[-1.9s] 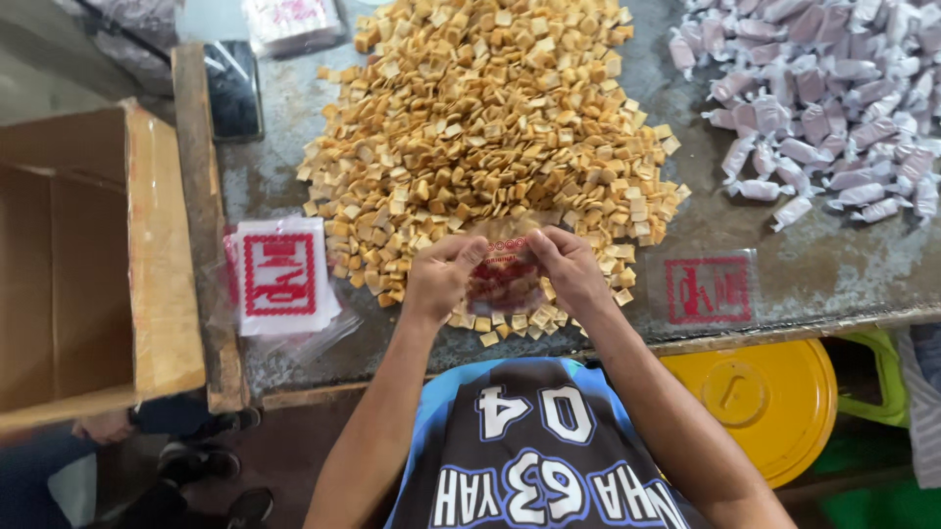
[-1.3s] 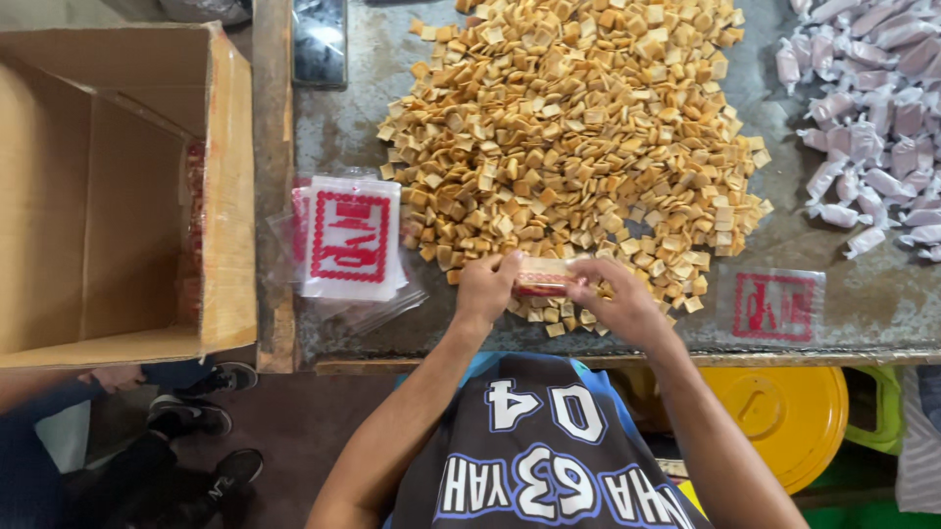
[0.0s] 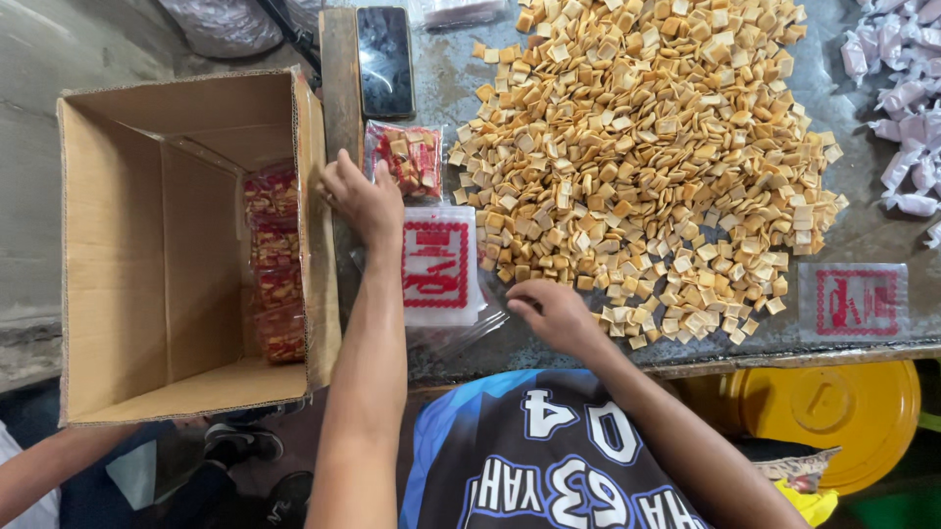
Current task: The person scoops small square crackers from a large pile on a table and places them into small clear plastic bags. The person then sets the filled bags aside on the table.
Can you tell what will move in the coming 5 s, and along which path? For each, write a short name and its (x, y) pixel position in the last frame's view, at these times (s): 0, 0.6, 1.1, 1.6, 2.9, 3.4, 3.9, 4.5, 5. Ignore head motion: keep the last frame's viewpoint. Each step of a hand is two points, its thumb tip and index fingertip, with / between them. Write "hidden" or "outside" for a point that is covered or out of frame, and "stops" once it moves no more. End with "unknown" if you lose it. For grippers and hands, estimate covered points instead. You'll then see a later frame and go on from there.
clear plastic bag with red print: (435, 264) (435, 264) (459, 279) (645, 281) (769, 298) (741, 274) (766, 291) (783, 287) (831, 308)
left hand: (384, 169)/(352, 157) (388, 271)/(388, 269) (470, 263)/(443, 242) (449, 287)/(438, 265) (807, 293)/(787, 273) (805, 296)/(759, 282) (783, 313)/(809, 275) (819, 296)/(862, 249) (814, 161)/(788, 113)
right hand: (509, 306)/(506, 294) (460, 321)/(460, 313) (484, 312)/(495, 305) (699, 291)/(688, 285) (787, 317)/(793, 320) (761, 304)/(765, 306) (838, 277)/(799, 244) (798, 287)/(797, 286) (876, 313)/(872, 311)

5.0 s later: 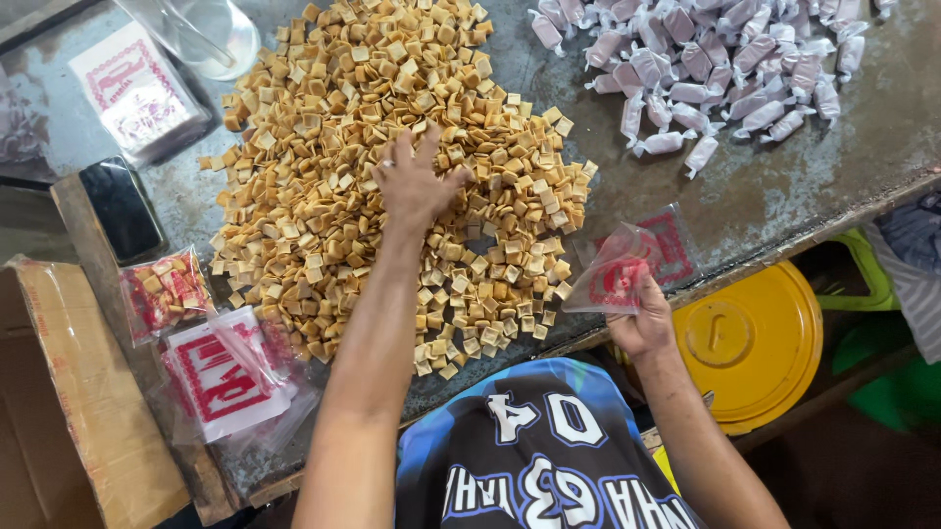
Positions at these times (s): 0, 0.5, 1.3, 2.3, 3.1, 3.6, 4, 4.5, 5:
clear plastic bag with red print: (615, 273) (585, 265) (559, 304) (564, 298) (566, 307) (564, 302) (581, 298) (590, 301) (583, 298)
left hand: (477, 172)/(445, 133) (419, 232)/(407, 210) (438, 294)/(440, 286) (456, 291)/(449, 286) (470, 281)/(459, 282) (457, 294)/(447, 297) (438, 280)/(444, 284) (501, 281)/(492, 271) (499, 283)/(492, 277)
right hand: (641, 270)/(634, 271) (613, 261)/(604, 263) (578, 293)/(571, 290) (585, 288)/(578, 282) (590, 293)/(575, 285) (586, 292)/(572, 284) (603, 289)/(590, 279) (614, 297)/(600, 283) (607, 290)/(592, 280)

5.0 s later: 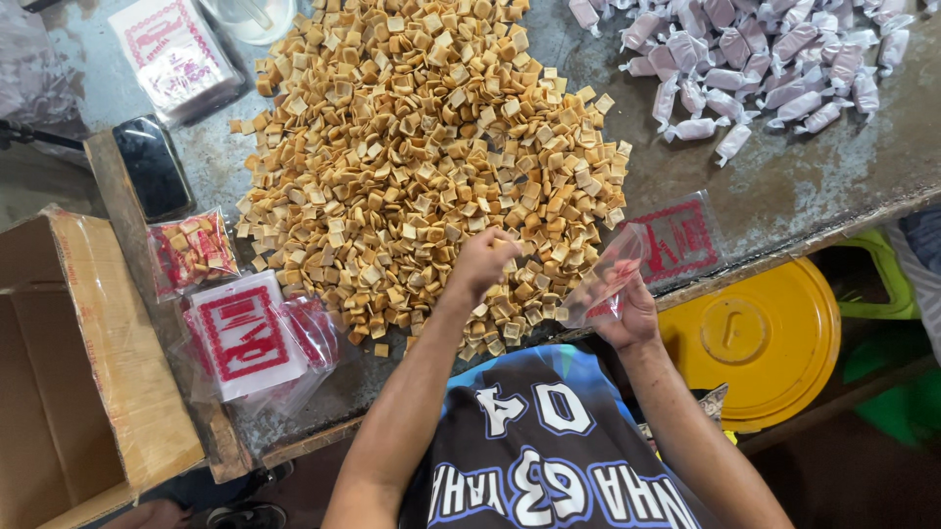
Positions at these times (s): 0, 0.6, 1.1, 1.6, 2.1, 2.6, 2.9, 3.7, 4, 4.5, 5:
clear plastic bag with red print: (606, 278) (582, 268) (552, 261) (547, 265) (571, 280) (541, 270) (578, 281) (597, 276) (597, 275) (605, 275) (608, 284)
handful of square crackers: hidden hidden hidden hidden hidden hidden hidden (424, 219) (430, 219) (438, 218) (441, 210)
left hand: (524, 256)/(516, 251) (470, 234)/(481, 232) (520, 266)/(523, 248) (532, 288)/(551, 252) (544, 290)/(584, 250) (523, 293)/(530, 256) (473, 207)/(479, 188) (423, 200)/(432, 198) (499, 210)/(482, 214) (441, 190)/(450, 195) (494, 197)/(486, 197)
right hand: (631, 271)/(617, 259) (609, 258)/(593, 240) (582, 265)/(576, 261) (566, 260)/(545, 248) (581, 269)/(559, 238) (579, 268)/(549, 234) (584, 254)/(547, 244) (613, 260)/(578, 248) (615, 256)/(586, 252) (622, 258)/(591, 250) (625, 264)/(597, 269)

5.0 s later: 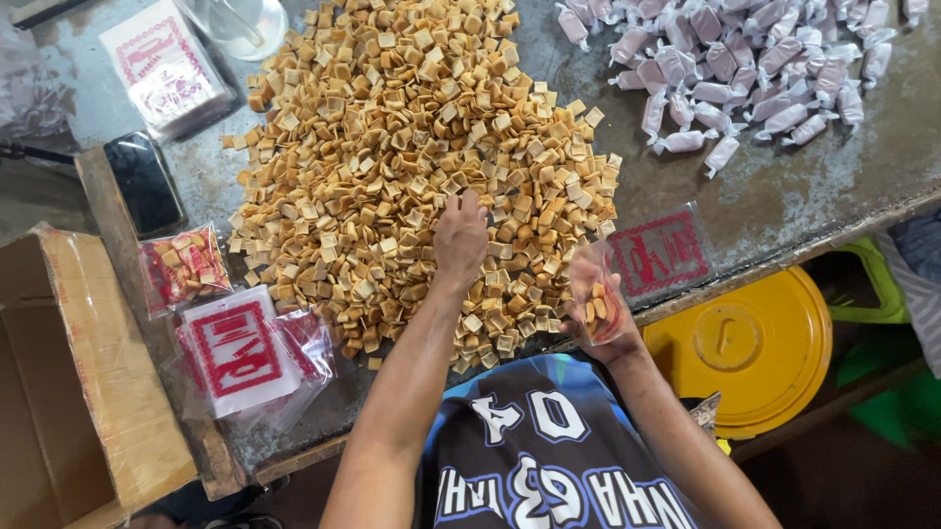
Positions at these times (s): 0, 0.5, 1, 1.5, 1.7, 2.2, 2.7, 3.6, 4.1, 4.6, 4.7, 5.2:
handful of square crackers: (431, 224) (434, 216) (437, 208) (432, 199) (430, 196) (425, 187) (413, 192) (425, 187) (421, 186) (416, 184) (416, 193) (442, 177)
left hand: (484, 210)/(476, 209) (468, 211)/(468, 209) (435, 183)/(443, 185) (434, 178)/(436, 173) (452, 165)/(450, 167) (431, 175)/(435, 168) (403, 164)/(417, 169) (419, 159)/(431, 159) (460, 180)/(448, 177) (404, 170)/(408, 172) (407, 176)/(409, 173) (433, 151)/(438, 152)
right hand: (615, 275)/(587, 281) (610, 274)/(578, 273) (612, 272)/(581, 277) (622, 278)/(591, 277) (619, 275)/(586, 270) (622, 272)/(587, 264) (620, 271)/(588, 261) (623, 273)/(588, 258) (629, 272)/(593, 260) (615, 269)/(582, 256) stops

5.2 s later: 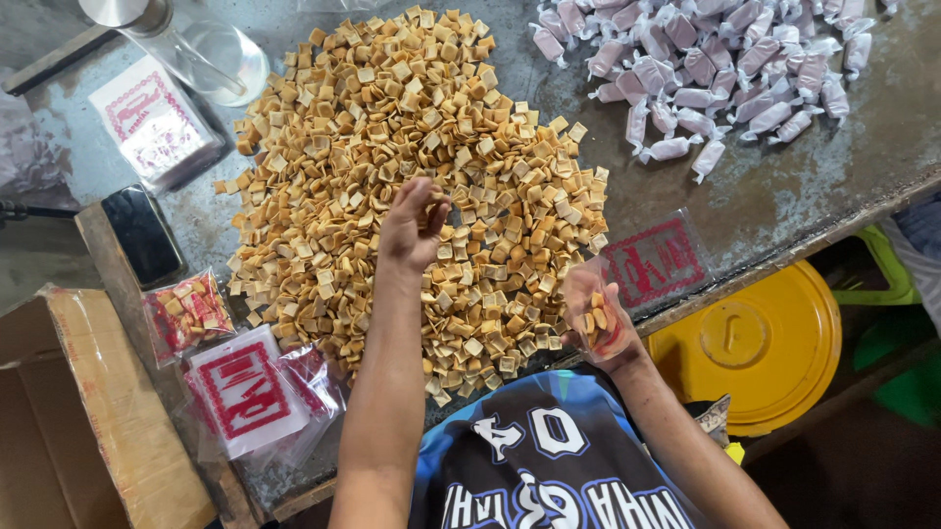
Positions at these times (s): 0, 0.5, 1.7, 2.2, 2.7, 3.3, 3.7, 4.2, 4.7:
clear plastic bag with red print: (598, 310) (608, 310) (544, 307) (550, 312) (681, 280) (658, 298) (629, 313) (630, 322) (615, 324)
handful of square crackers: (431, 206) hidden (528, 309) hidden hidden hidden hidden hidden hidden
left hand: (419, 181)/(424, 181) (470, 190)/(463, 182) (527, 338)/(521, 308) (537, 305)/(554, 297) (485, 229)/(487, 220) (537, 236)/(551, 211) (497, 267)/(492, 253) (430, 243)/(437, 248) (480, 270)/(471, 267)
right hand: (617, 282)/(579, 272) (628, 281)/(589, 276) (576, 283)/(540, 273) (572, 280)/(520, 269) (696, 288)/(652, 269) (678, 298)/(637, 295) (652, 277)/(603, 292) (651, 294)/(606, 308) (642, 292)/(601, 311)

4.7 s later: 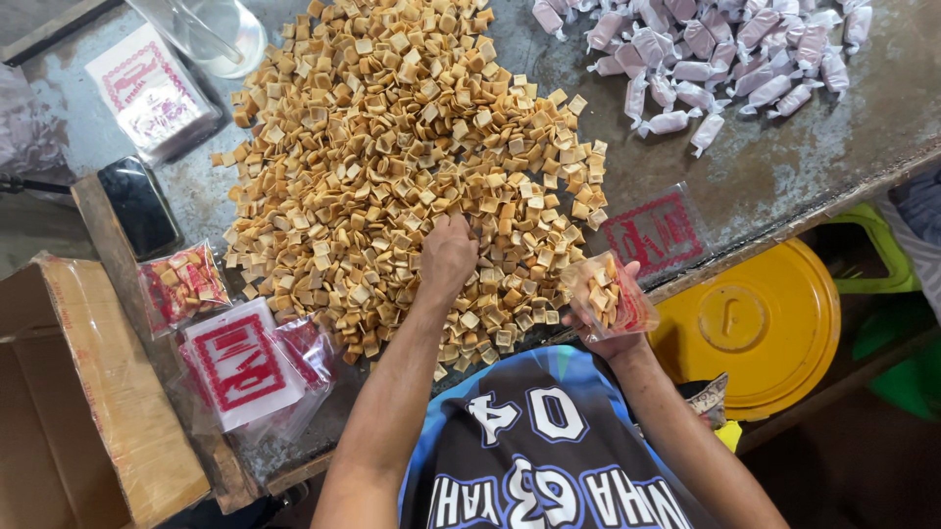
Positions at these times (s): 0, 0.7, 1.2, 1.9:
clear plastic bag with red print: (610, 297) (597, 304) (591, 303) (602, 314)
left hand: (476, 245)/(467, 242) (512, 230)/(504, 218) (499, 236)/(491, 225) (491, 250)/(488, 249)
right hand: (638, 265)/(596, 283) (636, 255)/(584, 273) (628, 263)/(575, 277) (630, 271)/(581, 280)

